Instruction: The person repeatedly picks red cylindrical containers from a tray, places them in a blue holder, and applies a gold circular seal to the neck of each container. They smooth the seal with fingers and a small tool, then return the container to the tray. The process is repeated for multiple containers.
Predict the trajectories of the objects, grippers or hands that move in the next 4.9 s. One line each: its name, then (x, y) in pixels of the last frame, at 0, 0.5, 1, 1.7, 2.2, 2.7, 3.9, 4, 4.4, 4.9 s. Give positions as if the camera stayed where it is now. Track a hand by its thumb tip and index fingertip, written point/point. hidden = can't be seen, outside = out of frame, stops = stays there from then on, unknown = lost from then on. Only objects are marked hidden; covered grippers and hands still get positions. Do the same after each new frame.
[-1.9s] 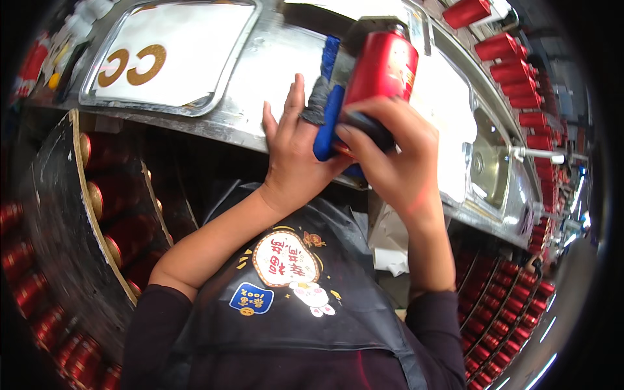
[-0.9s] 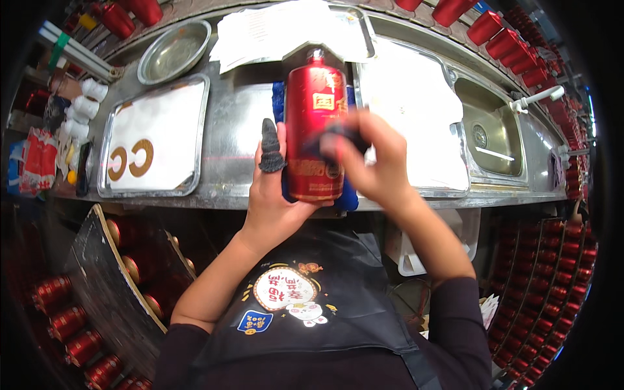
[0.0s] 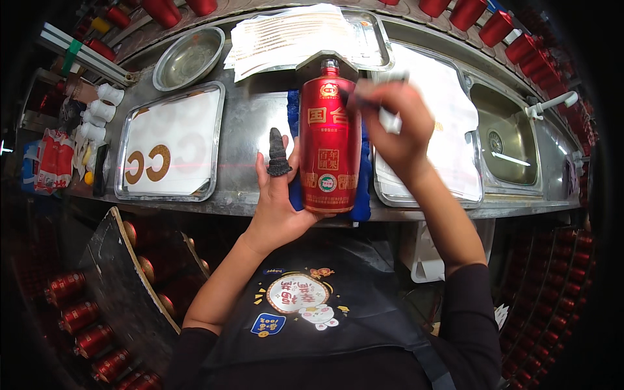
red bottle with gold labels: (330, 141) (330, 141) (326, 139) (331, 138) (333, 138) (333, 137) (105, 373) (111, 373) (118, 373) (124, 385)
blue scraper with black grip: (365, 95) (340, 230) (385, 182) (395, 162) (387, 116) (432, 143) hidden hidden hidden hidden
left hand: (334, 210)/(298, 141) (340, 210)/(303, 135) (334, 210)/(308, 149) (314, 180)/(304, 125) (341, 200)/(308, 136) (270, 79)/(287, 97) (81, 358)/(89, 374) (89, 360)/(92, 370) (96, 368)/(97, 375) (84, 369)/(87, 382)
right hand: (359, 107)/(359, 92) (342, 214)/(344, 203) (382, 172)/(387, 169) (386, 154)/(391, 152) (379, 99)/(389, 103) (441, 130)/(434, 116) (258, 227)/(193, 187) (269, 215)/(213, 167) (283, 187)/(237, 140) (298, 198)/(266, 146)

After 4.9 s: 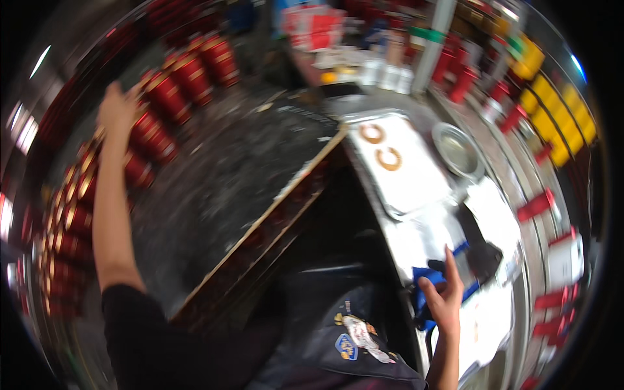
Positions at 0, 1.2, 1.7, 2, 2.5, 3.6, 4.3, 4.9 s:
plain red bottle: hidden (546, 242) (492, 206) (471, 222) (476, 224) (464, 229) stops
blue scraper with black grip: hidden (441, 359) (419, 356) (417, 352) hidden hidden hidden (404, 277)
gold C-shaped seal: (388, 158) (388, 158) (388, 158) (388, 158) (388, 158) (401, 155) (383, 126) (434, 183)
left hand: (136, 85)/(116, 87) (563, 217)/(556, 217) (506, 158)/(503, 171) (490, 210)/(476, 186) (473, 245)/(463, 215) (394, 149)/(394, 129) (379, 117)/(372, 107) (436, 164)/(424, 153)
right hand: (424, 283)/(446, 247) (455, 344)/(467, 340) (437, 333)/(456, 320) (437, 327)/(458, 313) (446, 246)/(476, 233) (438, 257)/(460, 241) (437, 256)/(469, 237) (412, 244)/(417, 227)

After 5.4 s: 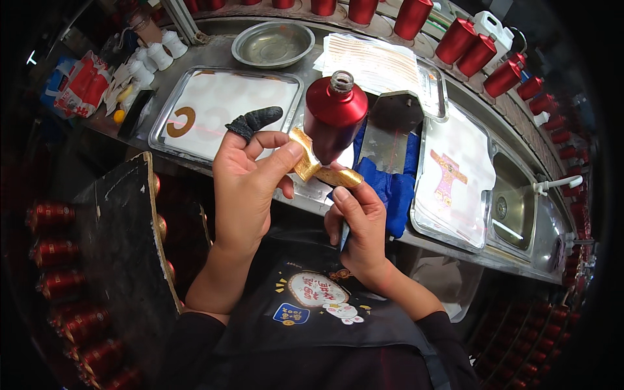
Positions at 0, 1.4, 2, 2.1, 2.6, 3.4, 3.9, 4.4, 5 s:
gold C-shaped seal: (320, 166) (349, 122) (346, 124) (346, 125) (344, 123) (346, 124) (347, 124) (342, 125) (342, 119)
left hand: (294, 144)/(274, 115) (334, 119)/(317, 84) (326, 115)/(319, 85) (325, 114)/(319, 85) (329, 114)/(318, 86) (329, 113)/(318, 87) (338, 117)/(322, 88) (329, 109)/(324, 90) (320, 117)/(318, 107)
right hand: (338, 187)/(331, 165) (372, 108)/(366, 88) (357, 123)/(367, 89) (359, 122)/(367, 92) (364, 114)/(363, 90) (355, 112)/(356, 89) (350, 124)/(357, 92) (351, 119)/(361, 89) (352, 117)/(362, 90)

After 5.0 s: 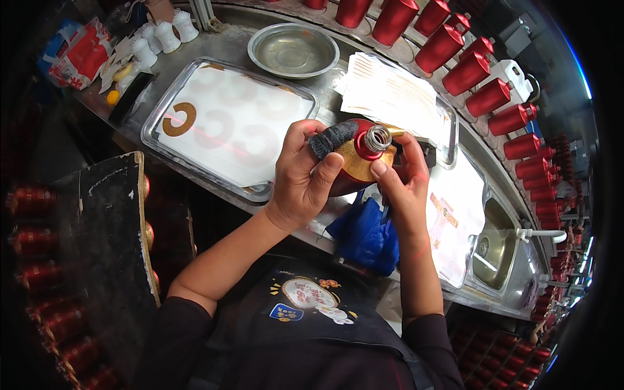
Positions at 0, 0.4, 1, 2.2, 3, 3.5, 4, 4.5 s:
blue scraper with black grip: hidden (389, 200) hidden hidden hidden (384, 216) (383, 218) (396, 215)
gold C-shaped seal: (361, 164) (348, 153) (352, 157) (361, 178) (357, 175) (357, 173) (356, 174) (374, 163)
left hand: (342, 162)/(337, 143) (360, 199)/(355, 174) (361, 177)/(342, 118) (359, 175)/(364, 135) (353, 173)/(363, 128) (349, 170)/(359, 128) (342, 192)/(344, 149) (355, 187)/(357, 161)
right hand: (371, 163)/(384, 130) (375, 154)/(379, 129) (382, 145)/(380, 118) (376, 174)/(382, 145) (368, 188)/(384, 145) (380, 172)/(380, 149) (380, 169)/(383, 166) (389, 161)/(385, 157)

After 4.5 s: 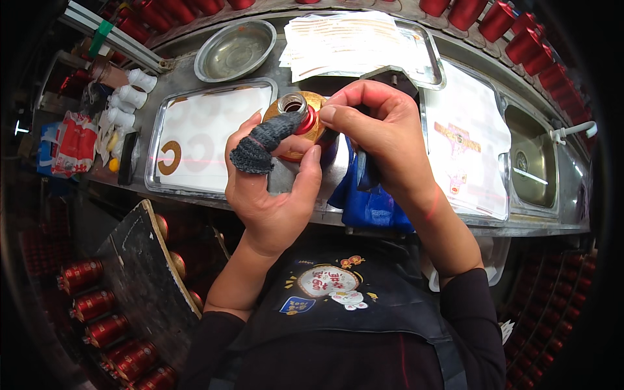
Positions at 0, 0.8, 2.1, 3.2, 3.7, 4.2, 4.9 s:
blue scraper with black grip: (365, 168) (341, 200) hidden hidden hidden hidden (358, 163)
gold C-shaped seal: (312, 122) (317, 113) (317, 132) (315, 133) (315, 130) (315, 133) (293, 141)
left hand: (314, 154)/(292, 128) (299, 148)/(275, 121) (302, 140)/(262, 90) (309, 141)/(285, 91) (315, 139)/(285, 89) (321, 143)/(285, 90) (324, 125)/(297, 92)
right hand: (325, 112)/(324, 110) (320, 151)/(335, 111) (331, 132)/(339, 109) (317, 111)/(328, 100) (325, 131)/(329, 100) (326, 130)/(329, 102) (328, 113)/(333, 105)

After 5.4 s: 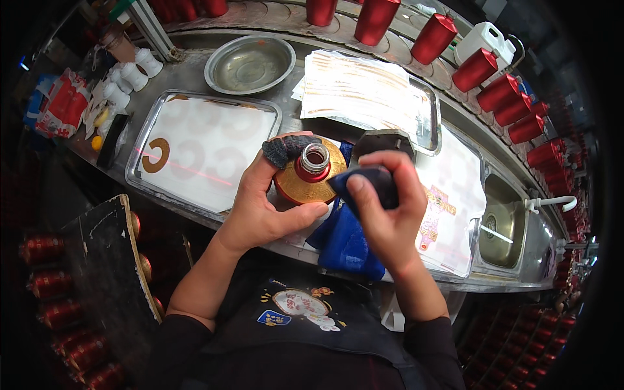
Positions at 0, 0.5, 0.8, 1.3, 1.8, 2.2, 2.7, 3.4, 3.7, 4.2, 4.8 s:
plain red bottle: (308, 174) (310, 173) (309, 173) (324, 167) (336, 159) (342, 155) (345, 160) (327, 168) (321, 167) (310, 167) (310, 170)
blue scraper with black grip: (365, 187) (376, 162) (372, 178) (361, 186) (380, 162) (398, 151) (360, 179) (340, 199) (314, 200) (370, 178) (356, 102)
gold C-shaped seal: (307, 185) (311, 183) (312, 182) (328, 168) (341, 163) (346, 153) (347, 159) (328, 173) (328, 170) (308, 180) (313, 184)
left hand: (322, 209)/(309, 140) (323, 209)/(311, 144) (326, 207)/(313, 142) (338, 191)/(322, 137) (353, 170)/(318, 136) (347, 185)/(343, 141) (343, 180)/(325, 132) (343, 196)/(305, 133) (330, 197)/(304, 138) (328, 204)/(305, 139) (317, 225)/(323, 139)
right hand: (354, 183)/(366, 168) (368, 156)/(378, 143) (366, 182)/(371, 173) (350, 202)/(351, 197) (382, 177)/(382, 168) (396, 161)/(400, 154) (351, 193)/(350, 186) (341, 211)/(335, 201) (320, 223)/(304, 211) (354, 171)/(370, 158) (340, 102)/(345, 92)

